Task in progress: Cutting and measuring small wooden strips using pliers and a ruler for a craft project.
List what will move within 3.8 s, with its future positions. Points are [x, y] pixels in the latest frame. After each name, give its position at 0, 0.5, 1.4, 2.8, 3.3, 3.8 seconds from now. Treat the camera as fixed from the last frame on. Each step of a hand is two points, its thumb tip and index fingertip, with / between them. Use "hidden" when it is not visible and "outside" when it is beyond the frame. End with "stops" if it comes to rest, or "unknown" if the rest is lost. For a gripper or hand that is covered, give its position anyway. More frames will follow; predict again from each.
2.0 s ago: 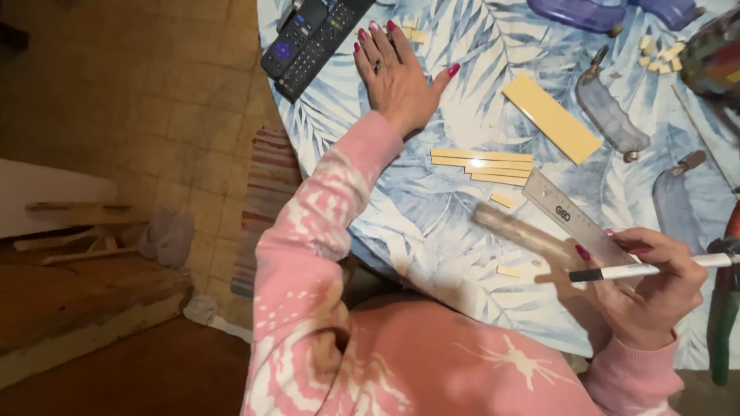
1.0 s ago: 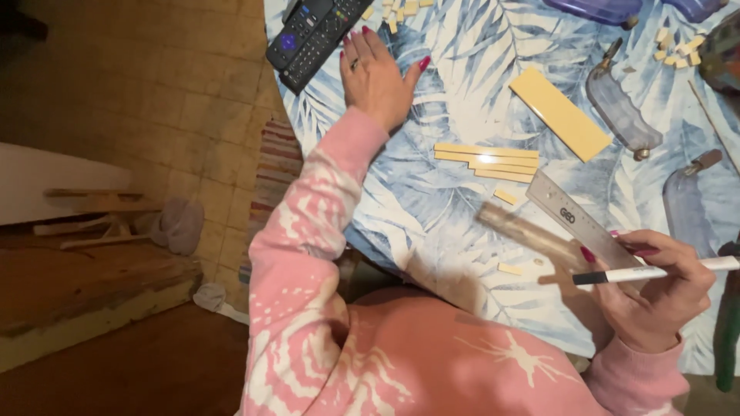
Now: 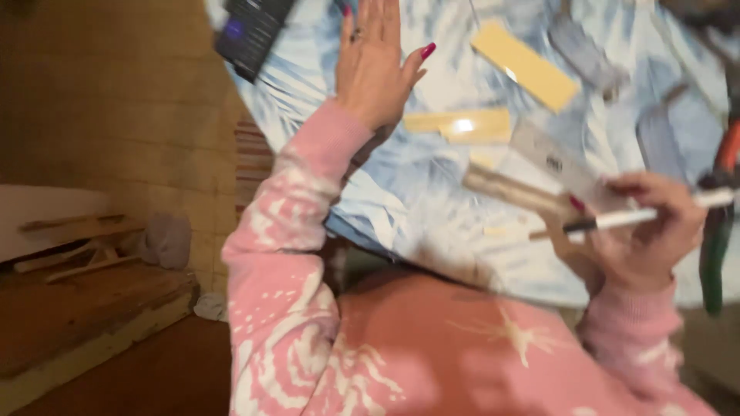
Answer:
clear GEO ruler: [584, 185] [622, 232] [646, 249] [661, 230] [610, 259] [568, 253]
white marker with black cap: [645, 214] [651, 264] [676, 275] [732, 289] [669, 285] [614, 266]
short yellow strip piece: [497, 230] [497, 230] [497, 230] [470, 221] [481, 221] [481, 221]
left hand: [422, 54]/outside [463, 211]/[471, 181] [461, 233]/[455, 212] [460, 225]/[464, 213] [468, 248]/[479, 241] [499, 285]/[504, 252]
right hand: [588, 203]/[641, 193] [608, 252]/[670, 248] [626, 263]/[679, 260] [680, 259]/[693, 258] [611, 264]/[647, 261] [552, 263]/[602, 266]

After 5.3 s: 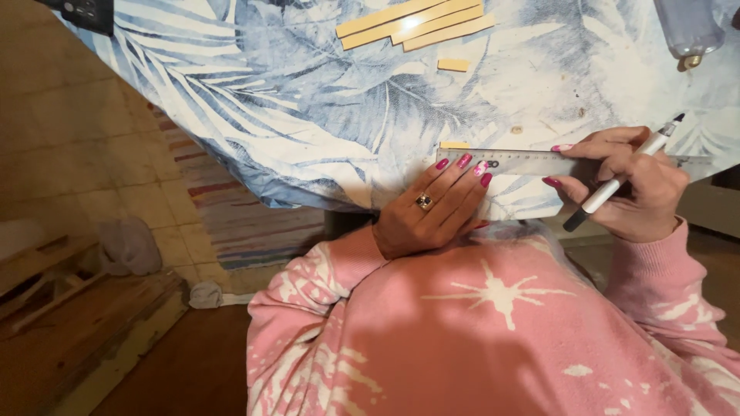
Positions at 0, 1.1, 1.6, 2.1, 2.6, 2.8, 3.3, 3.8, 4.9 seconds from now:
clear GEO ruler: [569, 164] [575, 164] [574, 159] [581, 164] [585, 161] [583, 164] [581, 165] [581, 165] [566, 177]
white marker with black cap: [624, 172] [674, 152] [557, 144] [551, 166] [545, 143] [538, 150] [536, 150] [534, 152] [582, 182]
left hand: [483, 217]/[480, 177] [486, 227]/[479, 179] [486, 219]/[483, 175] [476, 212]/[482, 177] [469, 206]/[480, 177] [469, 206]/[480, 182] [470, 205]/[479, 182] [468, 205]/[477, 184] [436, 184]/[431, 146]
right hand: [552, 176]/[608, 178] [700, 170]/[638, 117] [535, 127]/[515, 111] [508, 152]/[502, 140] [496, 147]/[494, 145] [492, 145]/[490, 146] [491, 146]/[490, 147] [490, 149]/[489, 147] [540, 187]/[557, 163]

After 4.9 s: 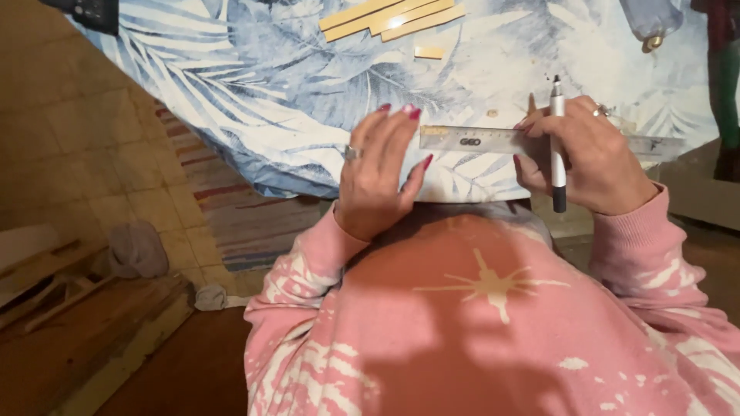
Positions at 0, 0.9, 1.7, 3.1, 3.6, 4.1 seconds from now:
clear GEO ruler: [543, 142] [573, 158] stops
white marker with black cap: [557, 143] [540, 88] [519, 75] stops
green-handled cutting pliers: [723, 29] [723, 29] [723, 29] outside [726, 135] [704, 132]
short yellow strip piece: [435, 131] [435, 131] [440, 128] [572, 96] [580, 85] [569, 96]
left hand: [421, 159]/[413, 118] [403, 160]/[397, 133] [435, 150]/[424, 137] [624, 100]/[575, 120] [650, 90]/[678, 84] [639, 104]/[657, 96]
right hand: [522, 158]/[535, 130] [511, 137]/[512, 105] [461, 149]/[467, 132] outside outside [722, 181]/outside

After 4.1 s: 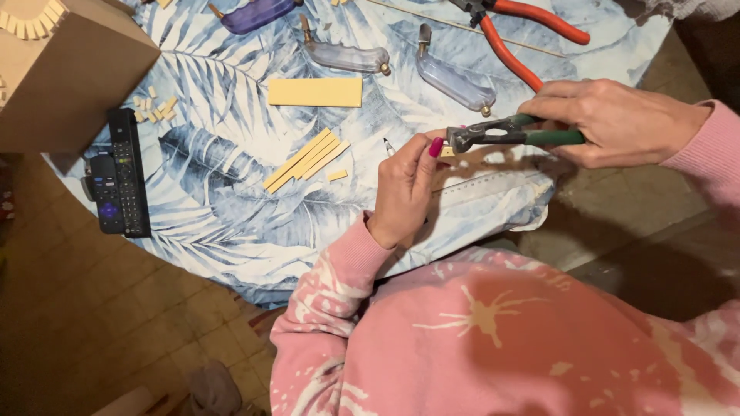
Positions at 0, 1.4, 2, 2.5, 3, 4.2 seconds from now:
green-handled cutting pliers: [520, 129] [513, 136] [510, 132] [510, 133] [586, 91] [565, 91]
short yellow strip piece: [446, 150] [445, 153] [441, 148] [441, 152] [242, 256] [231, 234]
left hand: [436, 146]/[452, 135] [437, 149]/[449, 152] [432, 143]/[441, 151] [432, 147]/[440, 150] [299, 239]/[296, 239] [470, 191]/[461, 172]
right hand: [546, 151]/[519, 112] [548, 151]/[520, 117] [535, 143]/[531, 122] [548, 140]/[516, 109] [592, 96]/[588, 97] [531, 121]/[531, 104]

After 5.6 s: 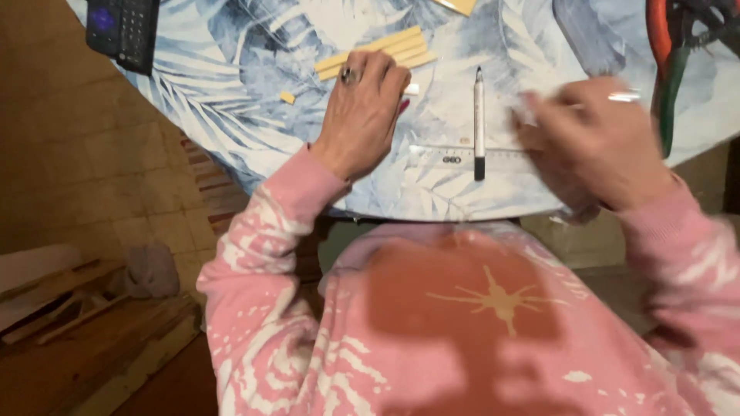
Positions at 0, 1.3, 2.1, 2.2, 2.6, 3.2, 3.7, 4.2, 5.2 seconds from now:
clear GEO ruler: [511, 161] [478, 130] [566, 143] [564, 140] [571, 119] [542, 146] [544, 147] [546, 145] [541, 141]
white marker with black cap: [479, 122] [534, 135] [635, 140] [632, 135] [630, 106] [582, 132] [584, 132] [586, 133] [581, 129]
short yellow strip piece: [410, 89] [414, 79] [416, 133] [418, 137] [420, 138] [430, 132] stops
left hand: [396, 99]/[403, 82] [406, 92]/[411, 77] [393, 135]/[404, 119] [399, 140]/[407, 121] [393, 142]/[404, 123] [458, 190]/[454, 145] [459, 197]/[452, 147] stops
right hand: [537, 130]/[526, 99] [536, 157]/[532, 140] [583, 161]/[594, 146] [581, 157]/[594, 140] [574, 139]/[602, 115] [533, 147]/[552, 132] [533, 146]/[551, 133] [537, 149]/[555, 136] [532, 146]/[550, 131]

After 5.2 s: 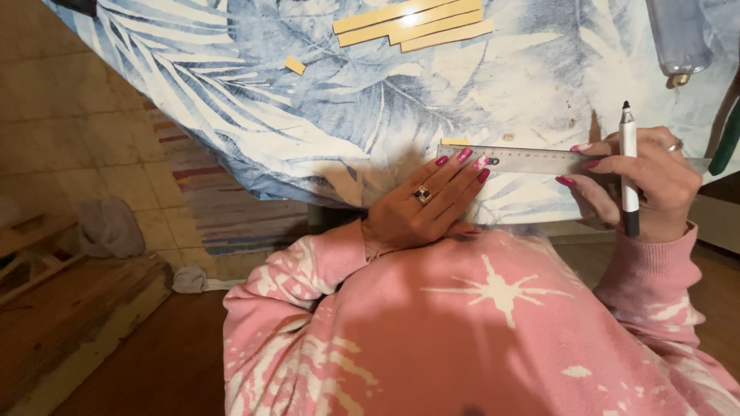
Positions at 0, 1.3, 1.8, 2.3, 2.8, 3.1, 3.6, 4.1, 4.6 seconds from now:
clear GEO ruler: [572, 163] [575, 166] [579, 168] [574, 173] [575, 207] [609, 155] [577, 174] [566, 177] [568, 175]
white marker with black cap: [629, 169] [632, 174] [658, 166] [578, 166] [648, 189] [673, 140] [600, 172] [572, 184] [579, 186]
short yellow strip piece: [456, 142] [456, 142] [456, 142] [456, 142] [435, 154] [446, 148] [462, 146] stops
left hand: [480, 228]/[479, 171] [480, 229]/[479, 178] [484, 229]/[484, 176] [453, 187]/[469, 164] [441, 148]/[439, 140] [433, 148]/[440, 131] [434, 164]/[440, 130] [467, 206]/[479, 179] [469, 208]/[482, 178]
right hand: [569, 177]/[596, 167] [576, 177]/[600, 172] [656, 169]/[646, 116] [544, 177]/[550, 158] [581, 211]/[618, 192] [588, 171]/[656, 131] [543, 180]/[569, 162] [528, 184]/[544, 176] [535, 185]/[548, 177]

